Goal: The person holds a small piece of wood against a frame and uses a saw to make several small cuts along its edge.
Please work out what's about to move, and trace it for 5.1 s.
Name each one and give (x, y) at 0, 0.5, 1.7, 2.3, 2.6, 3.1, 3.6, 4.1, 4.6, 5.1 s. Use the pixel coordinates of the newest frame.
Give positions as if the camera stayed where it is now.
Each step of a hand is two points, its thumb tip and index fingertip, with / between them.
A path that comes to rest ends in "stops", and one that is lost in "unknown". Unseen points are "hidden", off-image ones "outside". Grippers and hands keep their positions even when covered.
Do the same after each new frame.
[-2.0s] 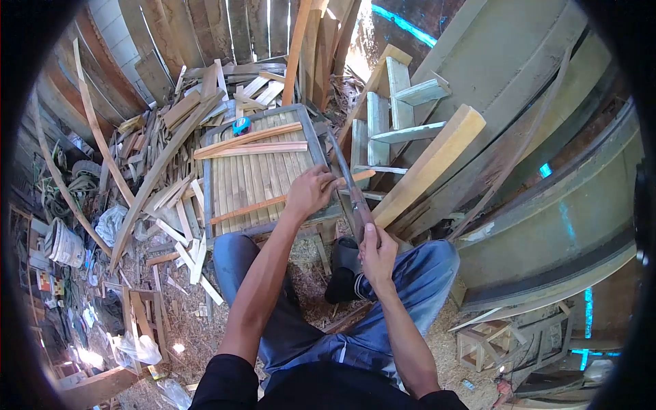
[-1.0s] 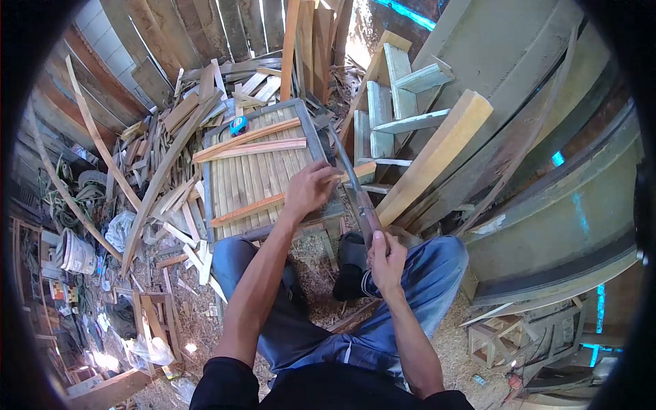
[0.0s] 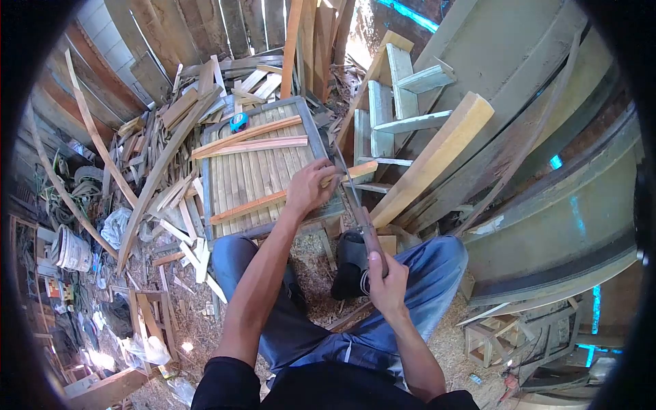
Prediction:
hand saw with brown handle: (362, 213) (353, 197) (354, 200) (357, 188) (371, 185) (363, 191) (364, 210) (360, 202) (370, 208) (352, 192)
right hand: (372, 254)/(372, 265) (364, 230)/(363, 232) (368, 236)/(367, 240) (367, 215)/(365, 228) (386, 214)/(377, 236) (379, 221)/(370, 242) (375, 244)/(375, 262) (373, 232)/(372, 244) (387, 237)/(389, 260) (366, 226)/(367, 237)

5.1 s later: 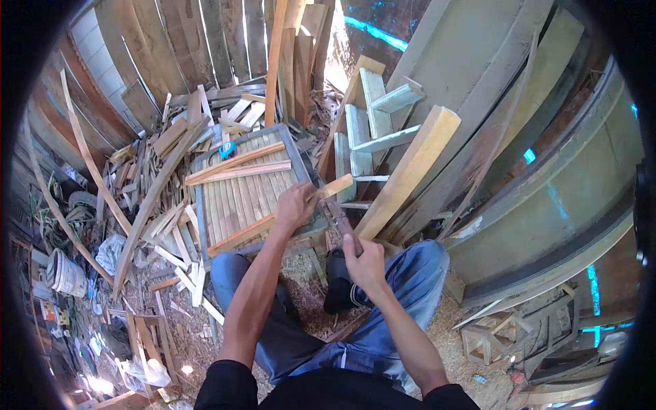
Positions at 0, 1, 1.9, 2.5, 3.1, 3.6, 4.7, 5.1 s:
hand saw with brown handle: (332, 207) (361, 226) (355, 230) (352, 232) (352, 218) (349, 226) (337, 206) (339, 212)
left hand: (320, 196)/(313, 192) (326, 213)/(320, 200) (323, 207)/(318, 197) (322, 206)/(319, 196) (321, 195)/(318, 188) (325, 202)/(318, 192) (320, 206)/(315, 195) (322, 207)/(318, 195)
right hand: (347, 235)/(349, 246) (377, 254)/(372, 274) (374, 259)/(374, 279) (367, 261)/(366, 281) (360, 253)/(361, 262) (362, 258)/(363, 268) (345, 235)/(347, 243) (348, 239)/(350, 251)

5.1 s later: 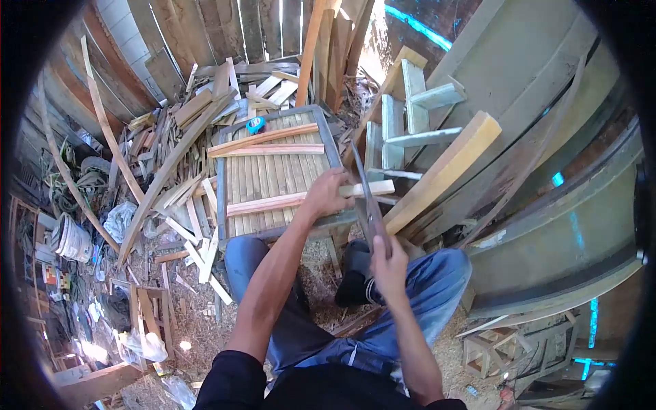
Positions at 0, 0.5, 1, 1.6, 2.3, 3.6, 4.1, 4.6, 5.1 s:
hand saw with brown handle: (372, 207) (371, 222) (373, 209) (376, 209) (375, 231) (373, 239) (387, 208) (375, 212) (375, 232)
right hand: (379, 237)/(377, 249) (372, 258)/(371, 266) (378, 248)/(375, 250) (385, 245)/(375, 260) (381, 268)/(381, 275) (374, 278)/(374, 280) (395, 245)/(387, 255) (386, 246)/(382, 265) (378, 271)/(376, 284)

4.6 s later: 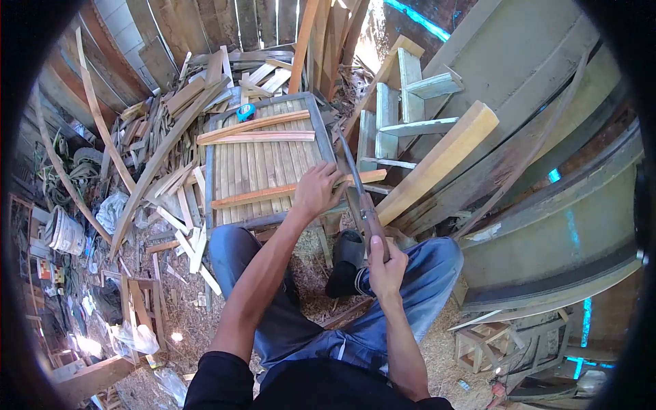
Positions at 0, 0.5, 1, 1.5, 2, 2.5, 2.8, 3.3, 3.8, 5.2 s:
hand saw with brown handle: (366, 201) (365, 222) (366, 223) (370, 228) (380, 208) (369, 208) (370, 218) (370, 235) (367, 200) (377, 216)
thin wooden strip: (289, 190) (289, 189) (288, 192) (291, 192) (291, 194) (290, 194) (291, 194) (291, 195) (291, 198) (291, 206)
right hand: (376, 236)/(372, 256) (369, 262)/(366, 276) (369, 263)/(367, 269) (374, 271)/(372, 277) (389, 243)/(380, 260) (379, 244)/(373, 258) (377, 256)/(372, 265) (370, 274)/(367, 291) (381, 233)/(376, 251) (382, 251)/(372, 266)

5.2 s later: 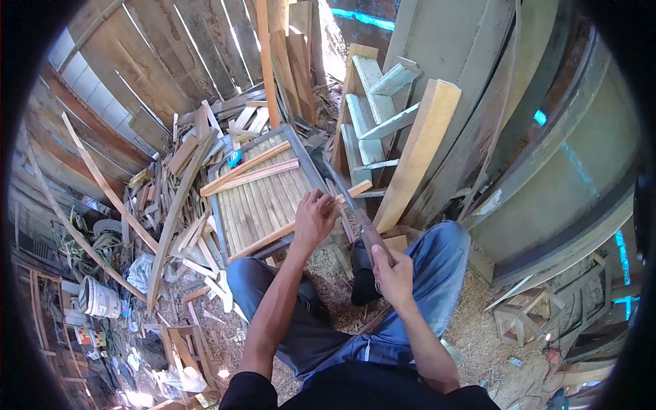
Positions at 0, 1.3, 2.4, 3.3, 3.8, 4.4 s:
hand saw with brown handle: (362, 217) (359, 228) (376, 240) (369, 218) (361, 216) (352, 209)
thin wooden strip: (289, 229) (275, 230) (291, 228) (289, 215) stops
left hand: (337, 207)/(332, 202) (316, 210)/(312, 203) (343, 215)/(334, 198) (328, 184)/(323, 173) (328, 183)/(324, 177) (332, 194)/(328, 188)
right hand: (374, 248)/(372, 264) (370, 261)/(374, 270) (377, 275)/(392, 280) (384, 249)/(388, 263) (375, 245)/(382, 259) (365, 234)/(375, 248)

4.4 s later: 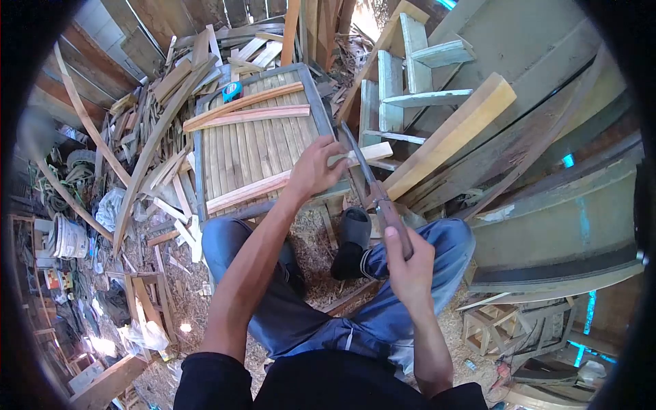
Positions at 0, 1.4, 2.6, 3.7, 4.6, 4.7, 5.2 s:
hand saw with brown handle: (377, 192) (364, 195) (366, 170) (391, 192) (381, 163) (374, 151) (377, 162)
thin wooden strip: (286, 178) (285, 174) (265, 177) (282, 170) (283, 175) stops
left hand: (347, 160)/(343, 151) (348, 155)/(337, 157) (322, 161)/(316, 147) (346, 162)/(341, 146) (349, 164)/(341, 155) (350, 160)/(341, 152) (345, 158)/(340, 149)
right hand: (389, 228)/(393, 245) (360, 231)/(361, 229) (374, 200)/(374, 214) (415, 219)/(406, 245) (394, 152)/(396, 183) (392, 144)/(396, 179) (385, 164)/(388, 190)

